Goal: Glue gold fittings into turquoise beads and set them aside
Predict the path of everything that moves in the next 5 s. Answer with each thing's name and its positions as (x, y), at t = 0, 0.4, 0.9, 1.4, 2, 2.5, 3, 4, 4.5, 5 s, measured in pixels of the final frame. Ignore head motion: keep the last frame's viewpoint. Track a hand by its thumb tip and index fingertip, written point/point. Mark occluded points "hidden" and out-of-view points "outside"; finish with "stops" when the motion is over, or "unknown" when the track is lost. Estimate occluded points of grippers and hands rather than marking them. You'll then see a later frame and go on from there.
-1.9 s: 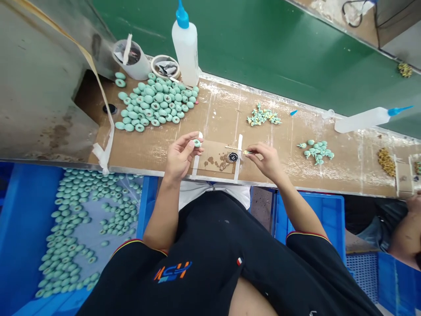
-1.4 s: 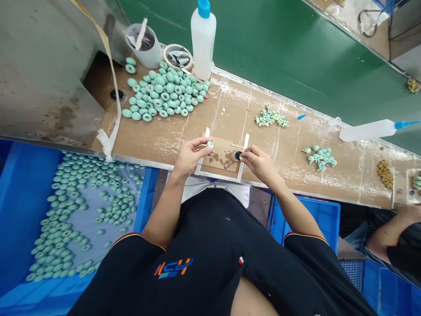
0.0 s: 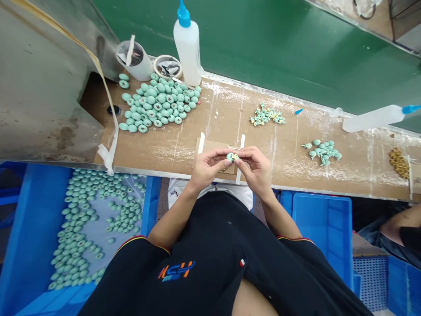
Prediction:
turquoise bead: (230, 157) (232, 162) (230, 168) (230, 159) (289, 145) (312, 150) hidden hidden hidden hidden
small gold and turquoise fitting: (236, 157) (236, 163) (233, 170) (235, 159) (291, 148) hidden hidden hidden hidden hidden
turquoise bead: hidden hidden hidden hidden hidden hidden (177, 128) (208, 150) stops
small gold and turquoise fitting: hidden hidden hidden hidden hidden hidden hidden (260, 145) (236, 157) (238, 158)
left hand: (235, 161)/(234, 153) (236, 167)/(236, 157) (237, 173)/(231, 171) (238, 165)/(231, 158) (198, 128)/(196, 125) (183, 124)/(181, 116) (181, 131)/(180, 126) (212, 154)/(211, 145) stops
right hand: (234, 158)/(233, 157) (232, 162)/(233, 164) (228, 170)/(235, 176) (230, 165)/(230, 159) (285, 148)/(288, 144) (307, 152)/(311, 147) (281, 122)/(279, 120) (259, 146)/(258, 146) (236, 160)/(233, 162) (239, 158)/(235, 159)

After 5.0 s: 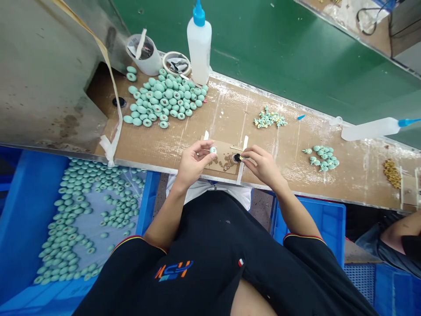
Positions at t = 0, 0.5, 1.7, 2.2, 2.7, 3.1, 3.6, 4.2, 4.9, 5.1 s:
turquoise bead: (213, 150) (233, 156) (237, 164) (244, 164) (305, 155) hidden hidden hidden hidden hidden
small gold and turquoise fitting: (240, 158) (241, 154) (240, 166) (248, 165) (301, 154) hidden hidden hidden hidden hidden
turquoise bead: (164, 125) (164, 125) (164, 125) (164, 125) (164, 125) (166, 123) (160, 130) (191, 136) (206, 140) (205, 141)
left hand: (218, 154)/(215, 144) (238, 161)/(236, 152) (246, 171)/(239, 168) (254, 174)/(245, 159) (177, 127)/(172, 117) (177, 125)/(168, 124) (174, 121)/(169, 122) (193, 134)/(188, 131) (210, 142)/(206, 135) (207, 141)/(203, 134)
right hand: (241, 159)/(237, 159) (242, 157)/(237, 154) (237, 164)/(240, 172) (242, 168)/(237, 160) (295, 154)/(296, 151) (293, 144)/(295, 139) (274, 127)/(274, 124) (273, 128)/(272, 126) (276, 131)/(272, 132) (278, 132)/(274, 129)

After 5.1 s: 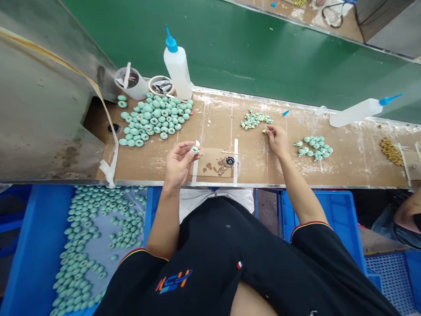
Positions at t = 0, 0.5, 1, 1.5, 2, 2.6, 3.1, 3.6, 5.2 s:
turquoise bead: (195, 150) (193, 152) (198, 155) (198, 157) (207, 154) (217, 152) (215, 157) (216, 155) (308, 159)
small gold and turquoise fitting: (264, 131) (265, 131) (234, 161) (231, 161) (232, 152) (225, 152) (220, 159) (221, 157) hidden
left hand: (196, 150)/(192, 145) (190, 148)/(192, 147) (202, 156)/(200, 148) (201, 157)/(203, 153) (211, 158)/(212, 151) (222, 158)/(223, 150) (220, 163)/(222, 154) (221, 160)/(220, 154) (172, 139)/(167, 130)
right hand: (267, 130)/(263, 128) (264, 133)/(263, 134) (235, 162)/(232, 164) (232, 163)/(231, 166) (231, 153)/(231, 153) (226, 153)/(224, 152) (218, 160)/(218, 162) (220, 160)/(220, 162) (305, 157)/(307, 158)

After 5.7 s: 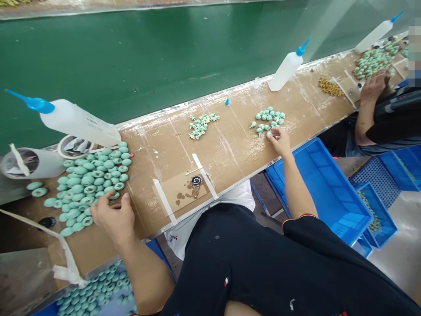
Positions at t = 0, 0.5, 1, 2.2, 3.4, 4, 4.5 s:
turquoise bead: (114, 195) (114, 195) hidden (161, 191) (157, 198) (161, 197) (161, 198)
small gold and turquoise fitting: hidden hidden hidden (220, 132) (223, 134) (201, 179) (201, 180)
right hand: (266, 135)/(269, 130) (270, 136)/(270, 135) (259, 128)/(260, 123) (219, 135)/(219, 132) (222, 136)/(223, 136) (203, 180)/(201, 181) (202, 183)/(201, 185)

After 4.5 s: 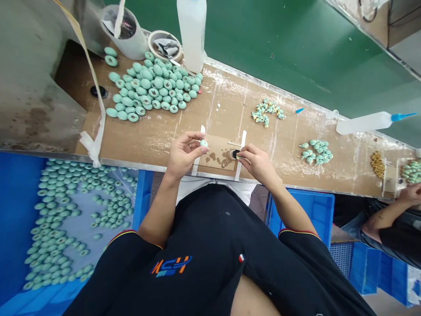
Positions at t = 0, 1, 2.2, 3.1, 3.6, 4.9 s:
turquoise bead: (204, 144) (239, 153) (243, 166) (284, 151) (304, 146) hidden
small gold and turquoise fitting: (238, 155) (245, 154) (246, 168) (286, 155) hidden hidden
turquoise bead: (174, 109) (174, 109) (174, 109) (174, 109) (174, 109) (199, 132)
left hand: (211, 148)/(205, 138) (244, 161)/(242, 151) (250, 173)/(244, 169) (221, 134)/(217, 131) (180, 115)/(175, 101) (205, 135)/(202, 128)
right hand: (237, 158)/(235, 159) (244, 156)/(243, 153) (243, 167)/(244, 174) (275, 152)/(276, 148) (292, 144)/(299, 140) (265, 128)/(261, 133)

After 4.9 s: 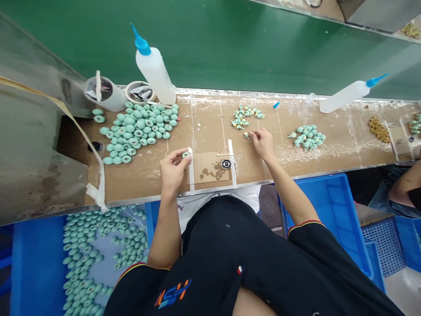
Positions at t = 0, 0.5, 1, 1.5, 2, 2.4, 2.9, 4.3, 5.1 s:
turquoise bead: (186, 154) (192, 157) (198, 157) (197, 161) (215, 160) (223, 161) (223, 164) (225, 167) (289, 143)
small gold and turquoise fitting: (247, 135) (246, 136) (230, 163) (227, 164) (230, 156) (229, 159) (227, 164) (230, 168) (291, 146)
left hand: (191, 155)/(188, 150) (199, 158)/(192, 152) (204, 160)/(200, 153) (203, 162)/(200, 156) (220, 164)/(217, 157) (227, 165)/(226, 156) (228, 168)/(227, 160) (232, 172)/(226, 165) (169, 141)/(170, 135)
right hand: (248, 131)/(247, 136) (244, 137)/(245, 139) (231, 166)/(229, 165) (227, 167)/(225, 169) (229, 158)/(229, 157) (229, 161)/(228, 158) (226, 165)/(226, 164) (226, 173)/(223, 165) (286, 144)/(287, 142)

